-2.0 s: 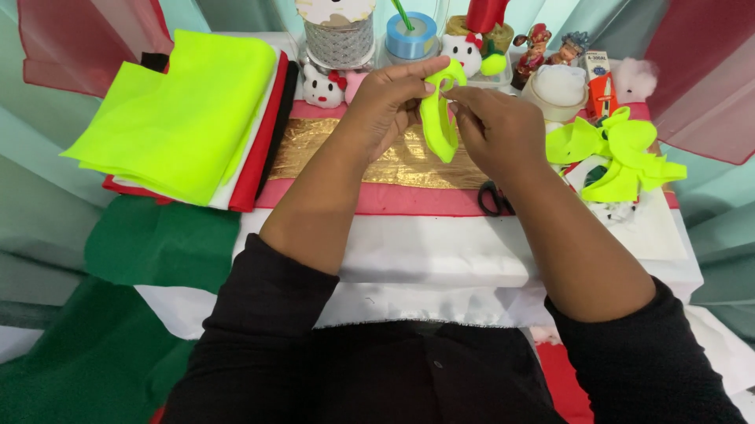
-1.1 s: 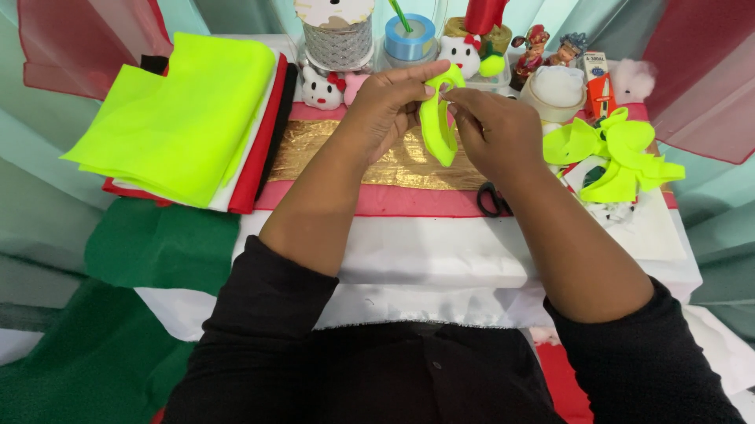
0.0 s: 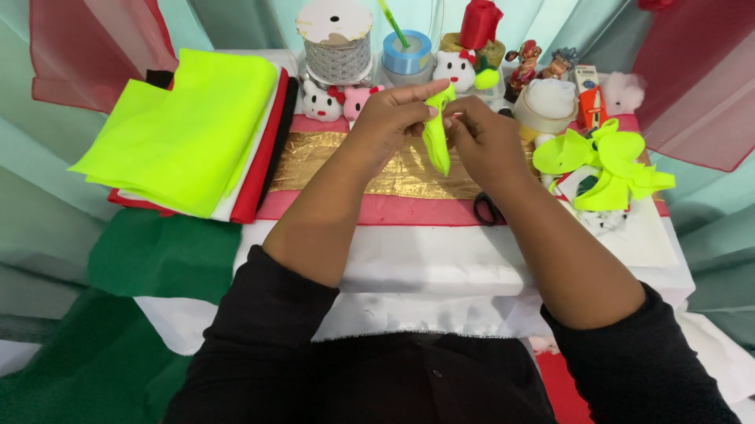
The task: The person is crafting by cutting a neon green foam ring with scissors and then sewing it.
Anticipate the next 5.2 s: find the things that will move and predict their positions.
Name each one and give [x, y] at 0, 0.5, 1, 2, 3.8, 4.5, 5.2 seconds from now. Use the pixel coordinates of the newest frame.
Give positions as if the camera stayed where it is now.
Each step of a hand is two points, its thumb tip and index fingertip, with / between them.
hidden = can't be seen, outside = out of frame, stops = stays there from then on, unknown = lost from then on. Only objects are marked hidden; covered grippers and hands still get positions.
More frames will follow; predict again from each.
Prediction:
neon green felt ring: [436, 130] [439, 131] [448, 125] [425, 139] [416, 136] [432, 117] [426, 117]
sewing needle with white thread: [447, 118] [446, 118] [457, 105] [675, 46] hidden [446, 113] [439, 125]
left hand: [433, 111]/[446, 84] [440, 118]/[447, 87] [435, 121]/[445, 91] [401, 121]/[430, 106] [394, 118]/[413, 100] [426, 113]/[432, 88] [419, 114]/[426, 92]
right hand: [448, 121]/[445, 115] [453, 122]/[454, 107] [460, 104]/[459, 99] [680, 51]/[679, 47] [733, 81]/[719, 86] [450, 117]/[443, 109] [448, 130]/[438, 123]

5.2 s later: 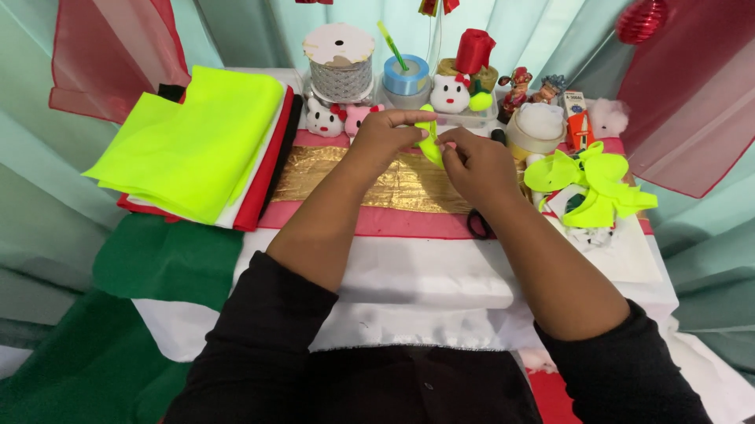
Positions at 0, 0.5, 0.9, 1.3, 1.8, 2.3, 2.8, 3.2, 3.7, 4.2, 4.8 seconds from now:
neon green felt ring: [429, 137] [428, 135] [428, 134] [430, 134] [430, 137] [428, 142] [442, 136] [444, 135] [437, 132] [441, 122] [456, 118]
sewing needle with white thread: [441, 144] [440, 142] hidden hidden hidden hidden hidden hidden [492, 123] hidden hidden
left hand: [423, 133]/[430, 113] [422, 131]/[428, 112] [422, 132]/[426, 115] [428, 128]/[434, 110] [429, 130]/[433, 106] [424, 120]/[414, 104] [431, 132]/[438, 106] [437, 135]/[440, 111] [427, 129]/[431, 103] [432, 126]/[435, 100] [444, 132]/[460, 119]
right hand: [450, 149]/[440, 142] [445, 151]/[442, 143] [442, 152]/[437, 148] [440, 153]/[435, 154] [441, 151]/[435, 153] [444, 158]/[440, 154] [457, 152]/[445, 154] [459, 152]/[447, 155] [497, 123]/[493, 121] [453, 152]/[443, 152] [493, 127]/[490, 127]

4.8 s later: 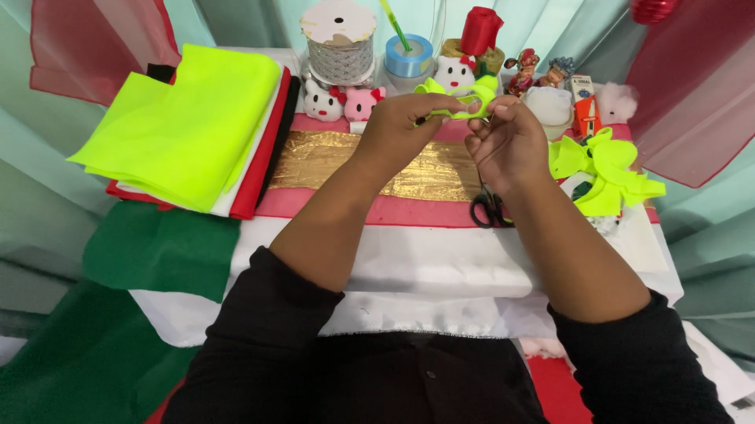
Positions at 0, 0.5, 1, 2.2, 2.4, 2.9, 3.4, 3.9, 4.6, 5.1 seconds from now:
neon green felt ring: [460, 100] [463, 103] [442, 119] [440, 116] [440, 112] [441, 109] [442, 109] [446, 110] [436, 115] [450, 138]
sewing needle with white thread: hidden hidden [471, 115] [448, 128] [447, 127] [445, 123] [442, 126] [442, 129] [461, 114] [455, 118]
left hand: [448, 115]/[465, 101] [440, 119]/[449, 95] [432, 114]/[438, 89] [433, 117]/[440, 93] [433, 118]/[445, 95] [438, 116]/[452, 95] [437, 121]/[454, 103] [437, 123]/[453, 98] [427, 116]/[435, 79] [443, 121]/[452, 101]
right hand: [498, 110]/[495, 110] [497, 109]/[493, 110] [479, 115]/[472, 114] [455, 131]/[448, 131] [454, 131]/[447, 132] [451, 132]/[444, 134] [449, 131]/[443, 133] [448, 131]/[442, 132] [461, 115]/[464, 114] [455, 117]/[448, 116]

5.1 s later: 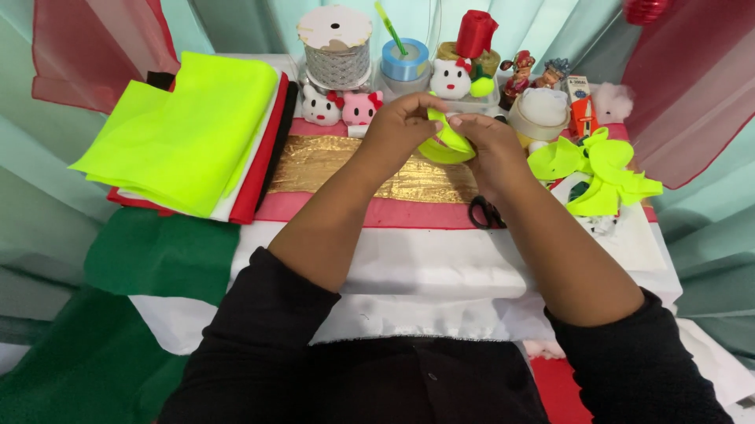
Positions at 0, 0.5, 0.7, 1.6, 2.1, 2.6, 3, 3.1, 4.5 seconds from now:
neon green felt ring: [447, 140] [452, 142] [451, 146] [424, 142] [421, 136] [419, 120] [418, 114] [418, 115] [406, 137]
sewing needle with white thread: [452, 120] [466, 119] [475, 116] [628, 78] [608, 81] hidden hidden hidden [711, 85]
left hand: [439, 123]/[448, 103] [450, 134]/[461, 114] [447, 134]/[461, 113] [417, 123]/[440, 109] [407, 117]/[429, 100] [405, 106]/[417, 83] [402, 100]/[411, 75] [403, 101]/[410, 76] [398, 113]/[424, 95]
right hand: [451, 119]/[445, 118] [468, 119]/[464, 120] [493, 110]/[490, 114] [643, 82]/[651, 65] [605, 92]/[608, 71] [458, 123]/[454, 109] [429, 153]/[431, 124] [428, 157]/[427, 136] [704, 94]/[707, 66]

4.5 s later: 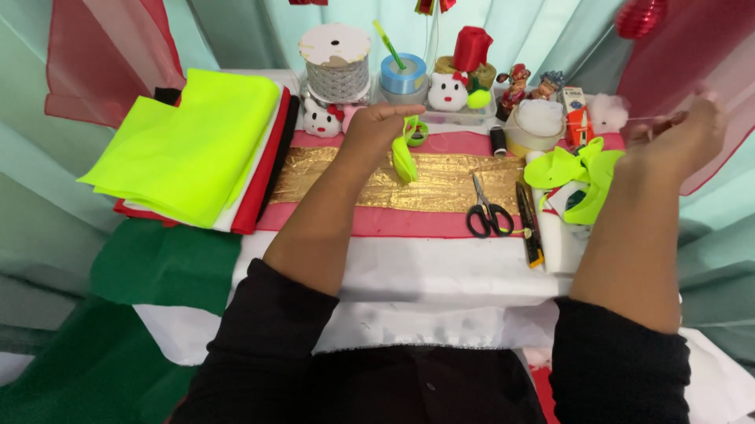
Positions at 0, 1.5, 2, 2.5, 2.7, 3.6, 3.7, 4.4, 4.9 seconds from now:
neon green felt ring: [405, 150] [392, 152] [396, 152] [403, 148] [415, 139] [428, 148] stops
sewing needle with white thread: [703, 97] hidden hidden hidden [621, 68] [431, 139] stops
left hand: [397, 126]/[422, 109] [387, 130]/[407, 111] [387, 132]/[409, 112] [390, 125]/[414, 106] [401, 125]/[424, 101] [416, 134]/[431, 106] [416, 134]/[431, 107] [425, 136]/[434, 119] [422, 139]/[435, 120]

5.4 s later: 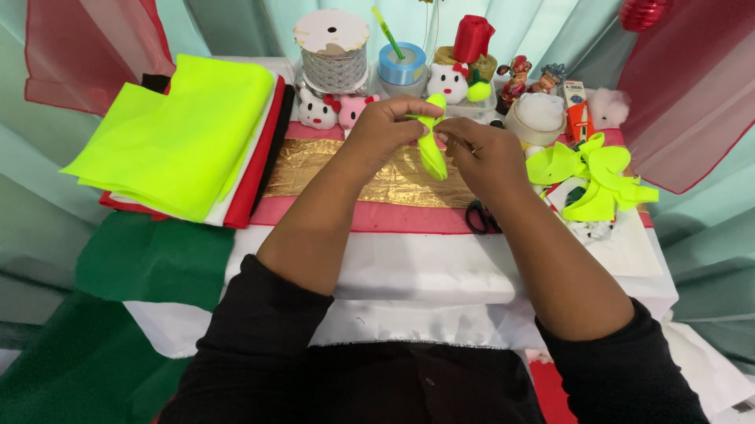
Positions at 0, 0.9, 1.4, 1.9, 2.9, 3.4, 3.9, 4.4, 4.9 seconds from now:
neon green felt ring: [432, 139] [429, 144] [435, 145] [435, 138] [431, 141] [430, 137] [422, 127] [409, 118] [414, 118]
sewing needle with white thread: [434, 130] [444, 134] [449, 133] [452, 125] hidden hidden hidden [415, 127] [418, 122]
left hand: [424, 130]/[438, 109] [429, 136]/[446, 112] [434, 142]/[451, 119] [431, 140]/[446, 116] [417, 143]/[437, 117] [413, 140]/[434, 112] [409, 117]/[425, 94] [408, 111]/[415, 85] [415, 112]/[421, 89]
right hand: [445, 132]/[438, 125] [447, 135]/[439, 128] [444, 139]/[446, 124] [447, 134]/[456, 120] unknown

